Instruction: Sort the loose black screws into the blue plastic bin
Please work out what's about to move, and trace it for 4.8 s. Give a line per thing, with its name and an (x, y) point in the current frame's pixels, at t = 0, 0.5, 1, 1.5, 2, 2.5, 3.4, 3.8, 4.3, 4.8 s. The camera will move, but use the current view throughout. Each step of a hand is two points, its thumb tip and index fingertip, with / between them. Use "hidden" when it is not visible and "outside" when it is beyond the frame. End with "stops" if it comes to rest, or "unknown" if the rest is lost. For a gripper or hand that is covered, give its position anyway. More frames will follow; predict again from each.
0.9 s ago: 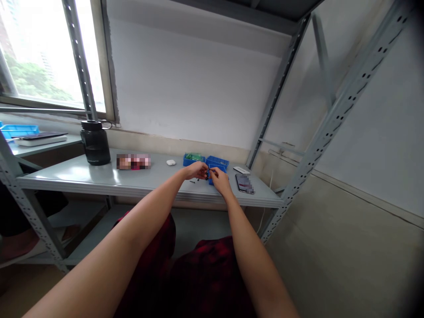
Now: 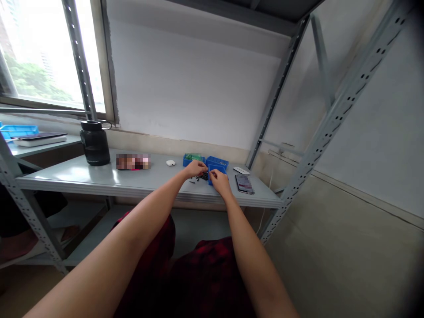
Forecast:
left hand: (208, 169)/(208, 172) (212, 171)/(211, 174) (207, 174)/(209, 174) (207, 172)/(206, 174) (206, 169)/(206, 173) (209, 169)/(209, 172) (211, 173)/(213, 170) (212, 171)/(211, 172) (210, 170)/(210, 171) (201, 177)/(201, 175)
right hand: (210, 173)/(208, 175) (209, 174)/(207, 175) (210, 173)/(207, 173) (211, 172)/(209, 174) (211, 172)/(209, 175) (206, 173)/(205, 176) (212, 172)/(209, 174) (215, 170)/(213, 173) (216, 167)/(215, 169) (216, 168)/(214, 168)

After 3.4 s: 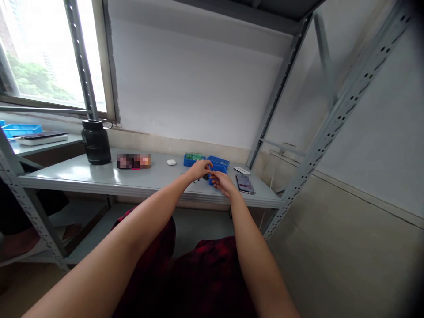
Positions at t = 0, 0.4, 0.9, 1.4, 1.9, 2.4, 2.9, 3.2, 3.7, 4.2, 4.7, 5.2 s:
small bunch of black screws: hidden hidden hidden hidden hidden hidden hidden hidden hidden hidden (198, 177) (208, 174)
left hand: (212, 172)/(213, 169) (212, 171)/(212, 172) (211, 170)/(211, 171) (202, 176)/(202, 175) (195, 184)/(196, 184) (193, 182)/(196, 183) unknown

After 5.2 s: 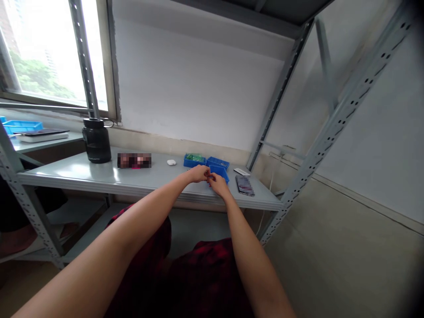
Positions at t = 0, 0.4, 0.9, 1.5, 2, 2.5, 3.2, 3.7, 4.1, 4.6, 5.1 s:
small bunch of black screws: (207, 175) (205, 174) (202, 172) (202, 169) (204, 172) (201, 172) (203, 170) (198, 169) (199, 172) (203, 172) (196, 165)
left hand: (205, 178)/(209, 177) (202, 175)/(206, 175) (200, 174)/(201, 177) (202, 169)/(201, 172) (203, 174)/(203, 175) (200, 174)/(200, 176) (200, 174)/(201, 174) (197, 171)/(197, 172) (200, 173)/(198, 175) (201, 174)/(200, 176) (196, 167)/(198, 169)
right hand: (208, 179)/(205, 177) (207, 176)/(204, 177) (204, 176)/(201, 179) (202, 171)/(199, 176) (206, 173)/(204, 176) (203, 172)/(203, 174) (203, 171)/(203, 172) (199, 173)/(199, 175) (201, 173)/(200, 175) (202, 173)/(202, 176) (198, 177)/(199, 179)

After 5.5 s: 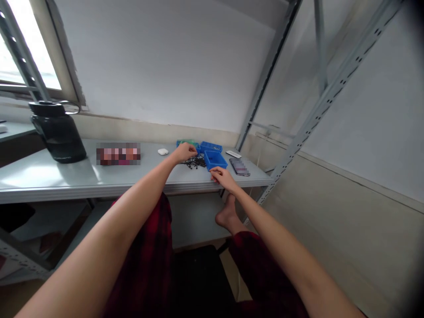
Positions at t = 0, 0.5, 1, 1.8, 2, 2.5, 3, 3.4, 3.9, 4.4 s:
small bunch of black screws: (196, 153) (202, 159) (205, 156) (210, 160) (211, 161) (212, 163) (214, 164) (211, 161) stops
left hand: (197, 155)/(197, 156) (200, 160)/(200, 162) (204, 160)/(204, 160) (208, 164)/(206, 164) (210, 164)/(210, 164) (212, 168)/(212, 167) (211, 168)/(212, 168) (208, 165)/(209, 166) stops
right hand: (211, 174)/(209, 174) (203, 163)/(202, 162) (214, 169)/(213, 164) (208, 166)/(207, 162) (213, 164)/(211, 164) (213, 164)/(212, 165) (212, 167)/(211, 165) stops

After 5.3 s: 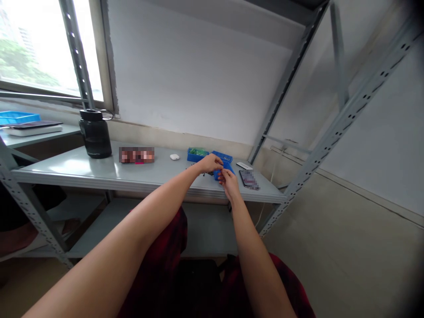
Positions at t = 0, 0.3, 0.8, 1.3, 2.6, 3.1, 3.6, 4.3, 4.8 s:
left hand: (221, 168)/(223, 166) (222, 166)/(222, 167) (219, 167)/(218, 167) (218, 174)/(217, 174) (220, 169)/(219, 170) (220, 173)/(219, 173) (219, 174)/(217, 173) (218, 172)/(217, 172) (206, 178)/(203, 176)
right hand: (222, 169)/(220, 171) (222, 169)/(220, 171) (223, 168)/(221, 169) (219, 171)/(217, 173) (224, 168)/(223, 169) (220, 171)/(218, 173) (222, 170)/(222, 174) (225, 168)/(223, 171) (237, 165)/(226, 169)

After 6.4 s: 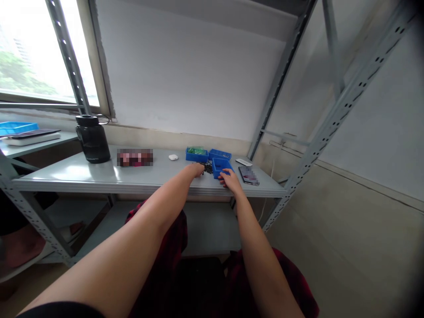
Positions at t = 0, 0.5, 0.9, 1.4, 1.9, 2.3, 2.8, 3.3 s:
right hand: (221, 173)/(221, 171) (221, 173)/(221, 173) (222, 169)/(222, 169) (217, 171)/(215, 171) (210, 178)/(206, 175) (211, 175)/(211, 170) (214, 171)/(212, 169) (218, 171)/(215, 170)

